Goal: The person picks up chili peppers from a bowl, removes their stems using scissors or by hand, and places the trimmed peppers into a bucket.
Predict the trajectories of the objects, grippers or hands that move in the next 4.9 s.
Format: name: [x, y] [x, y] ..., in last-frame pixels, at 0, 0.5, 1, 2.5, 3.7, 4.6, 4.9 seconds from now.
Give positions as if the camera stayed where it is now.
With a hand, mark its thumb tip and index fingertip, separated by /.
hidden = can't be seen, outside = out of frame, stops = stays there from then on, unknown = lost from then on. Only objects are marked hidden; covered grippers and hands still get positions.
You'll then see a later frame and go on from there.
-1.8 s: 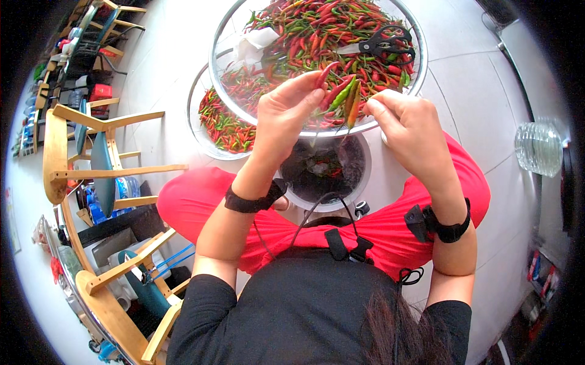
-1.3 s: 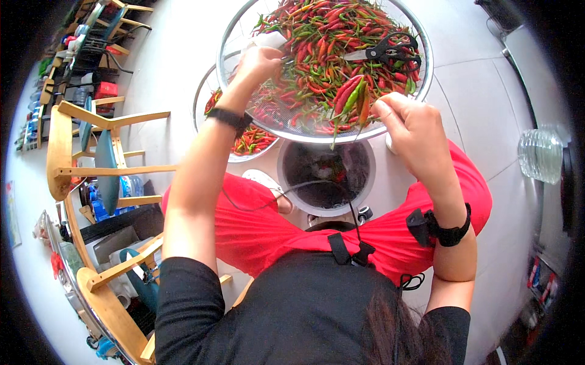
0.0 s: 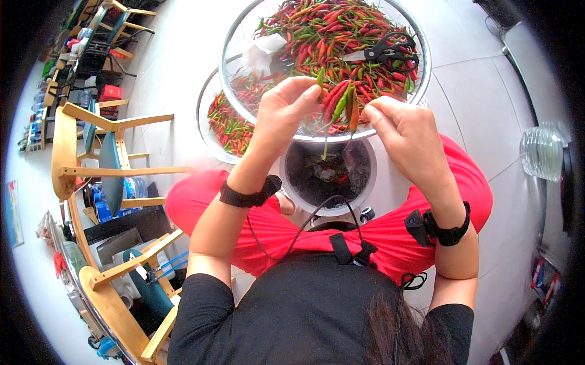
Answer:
bunch of red and green chili peppers: [342, 102] [345, 110] [350, 98] [341, 91] [338, 102] [340, 108] [327, 93]
left hand: [317, 89]/[321, 85] [323, 102]/[323, 95] [302, 55]/[304, 51] [296, 80]/[296, 72] [312, 89]/[315, 79] [314, 103]/[319, 92] [273, 72]/[324, 120]
right hand: [372, 110]/[372, 115] [373, 114]/[376, 119] [377, 104]/[381, 112] [376, 103]/[374, 102] [371, 111]/[372, 115] [371, 117]/[370, 118] [367, 107]/[370, 100]

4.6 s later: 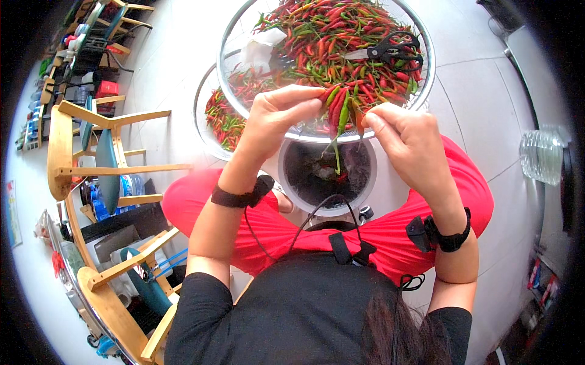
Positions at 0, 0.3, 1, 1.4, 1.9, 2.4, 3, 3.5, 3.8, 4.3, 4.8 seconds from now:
black-handled scissors: [384, 52] [384, 52] [384, 52] [390, 50] [394, 55] [368, 197] [357, 204] [362, 206] [356, 206] [350, 203] [348, 205]
bunch of red and green chili peppers: [342, 109] [329, 93] [302, 118] [280, 111] [277, 128] [288, 157] [296, 164] [299, 161] [300, 163] [299, 166] [300, 169]
left hand: [315, 102]/[320, 91] [273, 70]/[325, 120] [308, 130]/[317, 118] [289, 107]/[292, 102] [284, 120]/[288, 112] [294, 154]/[297, 142] [301, 169]/[299, 162] [299, 167]/[306, 155] [303, 172]/[305, 162] [304, 172]/[303, 168] [304, 173]/[303, 172]
right hand: [374, 119]/[373, 119] [371, 108]/[373, 102] [332, 149]/[334, 140] [416, 57]/[409, 43] [414, 81]/[411, 58] [367, 220]/[369, 229] [358, 218]/[357, 235] [355, 219]/[361, 231] [347, 221]/[358, 229] [343, 214]/[350, 232] [342, 215]/[350, 235]

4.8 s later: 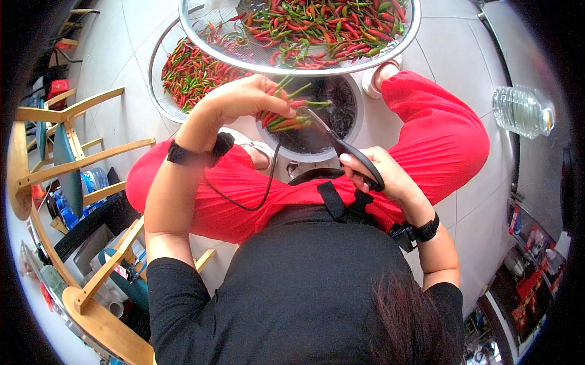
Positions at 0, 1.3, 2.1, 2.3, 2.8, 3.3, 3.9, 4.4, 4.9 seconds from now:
black-handled scissors: [342, 147] [341, 138] [345, 140] [349, 138] [344, 140] [337, 145] [336, 146] [359, 19] [355, 20]
bunch of red and green chili peppers: [284, 111] [294, 105] [301, 113] [307, 107] [307, 112] [302, 127] [304, 129] [315, 94] [294, 65]
left hand: [290, 115]/[287, 116] [295, 100]/[298, 101] [306, 109]/[307, 111] [307, 94]/[307, 105] [310, 103]/[309, 108] [304, 111]/[300, 120] [306, 112]/[302, 120] [316, 109]/[322, 82] [295, 82]/[301, 56]
right hand: [342, 157]/[350, 179] [347, 137]/[341, 167] [341, 160]/[353, 153] [343, 155]/[353, 157] [343, 150]/[345, 168] [340, 145]/[335, 175] [340, 144]/[340, 171] [367, 41]/[380, 36] [334, 101]/[338, 99]

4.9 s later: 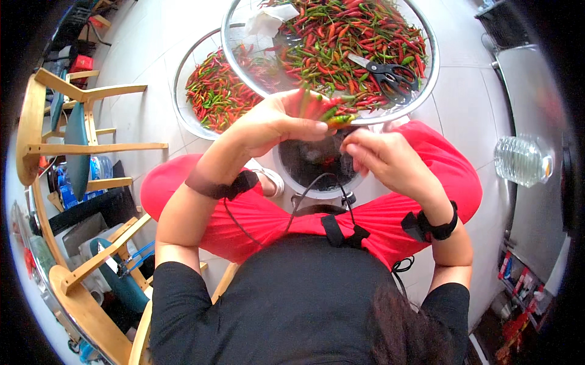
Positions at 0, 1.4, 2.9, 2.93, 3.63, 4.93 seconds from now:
bunch of red and green chili peppers: [322, 110] [161, 66] hidden hidden hidden hidden
thin dark skewer: [333, 156] [401, 115] hidden hidden hidden hidden
left hand: [321, 128]/[328, 102] [174, 73]/[177, 74] [120, 266]/[120, 267] [120, 266]/[120, 266] [118, 273]/[116, 280] [213, 163]/[212, 163]
right hand: [352, 150]/[354, 148] [419, 133]/[420, 129] [389, 89]/[388, 85] [388, 90]/[387, 86] [377, 99]/[376, 95] [421, 108]/[420, 101]

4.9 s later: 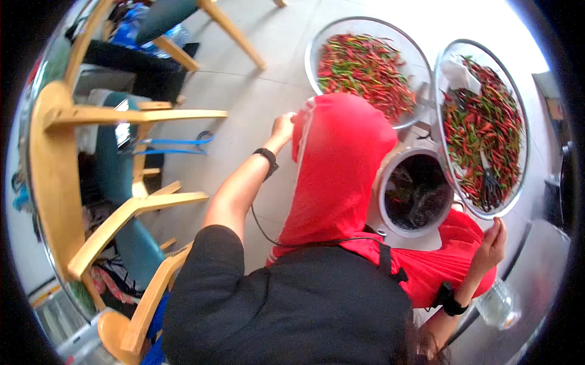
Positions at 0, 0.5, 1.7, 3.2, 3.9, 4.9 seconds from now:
thin dark skewer: hidden [514, 293] hidden hidden [524, 266] [510, 291]
left hand: [302, 120]/[298, 119] [328, 132]/[320, 123] [243, 112]/[238, 112] [243, 105]/[242, 110] [413, 196]/[425, 187] [356, 140]/[358, 135]
right hand: [497, 225]/[497, 220] [506, 296]/[507, 291] [520, 275]/[518, 276] [502, 296]/[503, 290] [506, 277]/[507, 268] [496, 301]/[495, 290]

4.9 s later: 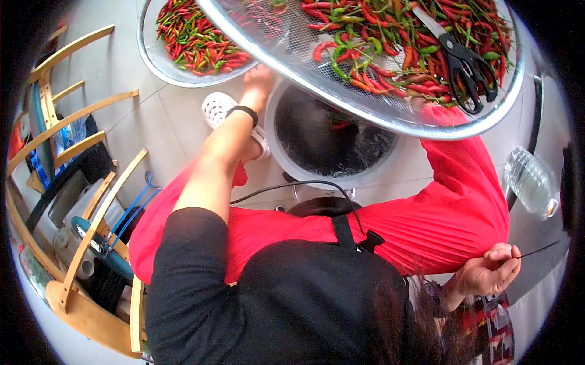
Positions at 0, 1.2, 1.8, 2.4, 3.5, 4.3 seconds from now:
thin dark skewer: [537, 250] [537, 243] [524, 252] [509, 260] [514, 255] hidden
left hand: [268, 75]/[268, 68] [246, 73]/[244, 78] [327, 192]/[330, 189] [277, 153]/[275, 151] [360, 214]/[361, 209] [343, 20]/[328, 7]
right hand: [515, 263]/[516, 243] [512, 256]/[513, 241] [501, 260]/[504, 247] [496, 268]/[496, 252] [494, 266]/[494, 250] [550, 237]/[545, 215]

